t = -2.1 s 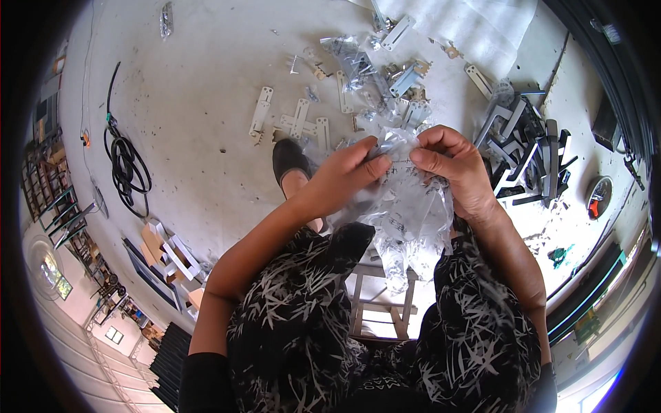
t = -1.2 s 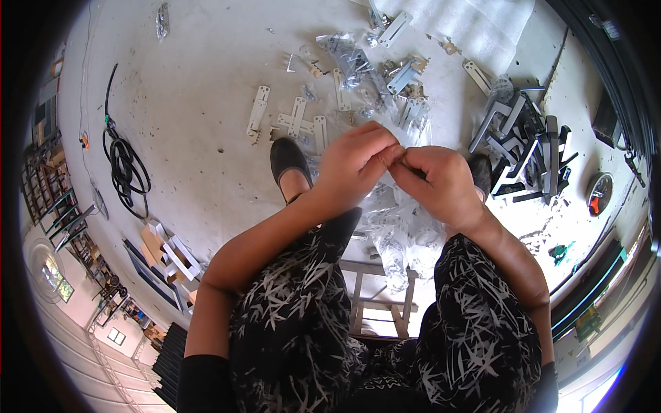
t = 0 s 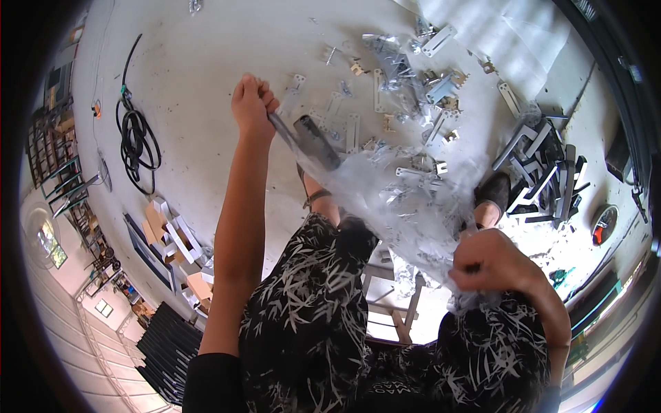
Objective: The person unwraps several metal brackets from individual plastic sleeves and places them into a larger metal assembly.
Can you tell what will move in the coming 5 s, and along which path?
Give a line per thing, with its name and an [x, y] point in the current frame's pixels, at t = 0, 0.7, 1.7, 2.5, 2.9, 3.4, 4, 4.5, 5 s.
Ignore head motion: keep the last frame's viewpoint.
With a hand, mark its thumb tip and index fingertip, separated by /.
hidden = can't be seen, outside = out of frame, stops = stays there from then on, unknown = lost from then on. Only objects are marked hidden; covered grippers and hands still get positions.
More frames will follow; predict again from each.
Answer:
clear plastic bag: [390, 212] [452, 203] [467, 178] [486, 192] [486, 192] [486, 192] [486, 192] [490, 189] [419, 249]
clear plastic bag: [396, 68] [396, 68] [396, 68] [396, 68] [396, 68] [396, 68] [396, 68] [396, 68] [409, 54]
bunch of empty plastic bags: [411, 275] [411, 275] [411, 275] [411, 275] [411, 275] [406, 277] [236, 292] hidden hidden
gray metal window handle: [403, 78] [403, 78] [403, 78] [403, 78] [403, 78] [403, 78] [403, 78] [403, 78] [419, 62]
left hand: [250, 74]/[258, 83] [308, 56]/[317, 75] [390, 167]/[400, 157] [330, 236]/[322, 218] [410, 256]/[401, 224] [406, 260]/[396, 224] [261, 274]/[247, 265] [296, 170]/[291, 161] [407, 80]/[419, 72]
right hand: [454, 270]/[473, 271] [518, 213]/[505, 214] [493, 190]/[517, 165] [481, 210]/[487, 213] [444, 263]/[447, 262] [402, 284]/[394, 278] [447, 303]/[444, 291] [522, 223]/[527, 207] [440, 242]/[436, 229]

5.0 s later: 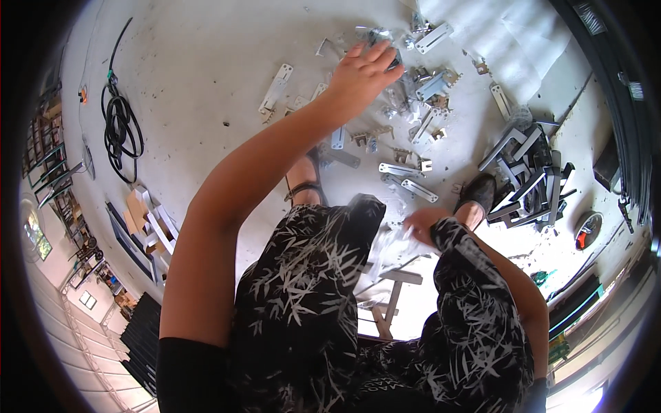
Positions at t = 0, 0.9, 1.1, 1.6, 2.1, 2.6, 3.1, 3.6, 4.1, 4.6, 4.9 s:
clear plastic bag: [393, 244] [432, 254] stops
clear plastic bag: [380, 50] [421, 149] [416, 150] [405, 152] [400, 168] [408, 185] [377, 142] [367, 183] [386, 186] [404, 207] [389, 193]
gray metal window handle: [390, 58] [413, 169] [418, 158] [411, 158] [409, 172] [401, 171] [391, 169] [356, 145] [372, 136] [397, 158] [397, 158]
left hand: [377, 76]/[390, 68] [389, 184]/[402, 166] [413, 159]/[413, 123] [384, 118]/[391, 122] [403, 149]/[406, 149] [407, 173]/[408, 171] [332, 103]/[338, 104] [292, 110]/[293, 104] [358, 150]/[353, 156] [400, 194]/[402, 213] [366, 153]/[367, 151]
right hand: [413, 235]/[408, 222] [419, 162]/[421, 147] [409, 170]/[420, 163] [406, 174]/[414, 161] [399, 186]/[405, 170] [419, 183]/[428, 187] [416, 229]/[427, 226] [433, 240]/[444, 241] [411, 213]/[414, 193] [403, 189]/[408, 174] [410, 190]/[413, 179]

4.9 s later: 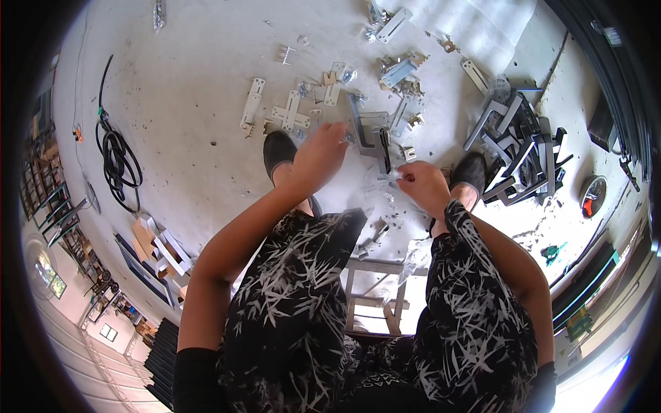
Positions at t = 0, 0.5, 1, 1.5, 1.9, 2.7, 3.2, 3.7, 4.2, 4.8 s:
gray metal window handle: [380, 150] [380, 144] [352, 112] [356, 109] [346, 114] [344, 113] [350, 109] [345, 112] [371, 117] [375, 114]
small forked metal slider: hidden hidden hidden hidden hidden hidden [406, 111] [402, 120] [388, 123] [383, 118]
left hand: [350, 151]/[350, 149] [362, 156]/[366, 147] [335, 100]/[348, 122] [368, 120]/[371, 103] [364, 139]/[364, 117] [320, 89]/[361, 105] [354, 107]/[367, 107] [374, 135]/[366, 111] [388, 147]/[384, 114] [383, 157]/[385, 104]
right hand: [400, 182]/[403, 171] [401, 194]/[402, 186] [376, 175]/[370, 186] [391, 162]/[400, 173] [382, 178]/[388, 186] [421, 97]/[418, 95] [416, 108]/[409, 109] [413, 129]/[410, 118] [410, 140]/[410, 132] [391, 132]/[403, 140]

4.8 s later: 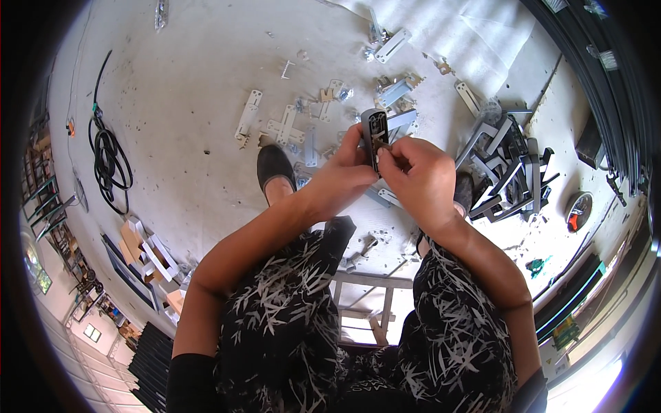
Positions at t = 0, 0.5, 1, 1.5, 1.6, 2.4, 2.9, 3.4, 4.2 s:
gray metal window handle: [376, 139] [368, 143] [336, 128] [347, 129] [351, 133] [367, 156] [364, 143] [377, 156] outside
slotted metal cover plate: [395, 92] [395, 92] [388, 96] [383, 128] [376, 136] [372, 155] [398, 166] [369, 179] outside
small forked metal slider: [380, 139] [367, 148] [335, 125] [347, 129] [353, 133] [360, 138] [365, 142] [378, 155] outside
left hand: [378, 177]/[382, 125] [364, 163]/[369, 135] [337, 139]/[344, 120] [344, 141]/[351, 116] [349, 145]/[357, 119] [373, 166]/[380, 138] [363, 161]/[372, 131] [377, 169]/[387, 146] outside
right hand: [387, 154]/[398, 161] [375, 157]/[387, 166] [401, 97]/[397, 93] [394, 119]/[390, 95] [388, 129]/[381, 101] [380, 145]/[383, 123] [402, 148]/[395, 125] [390, 162]/[392, 158] unknown

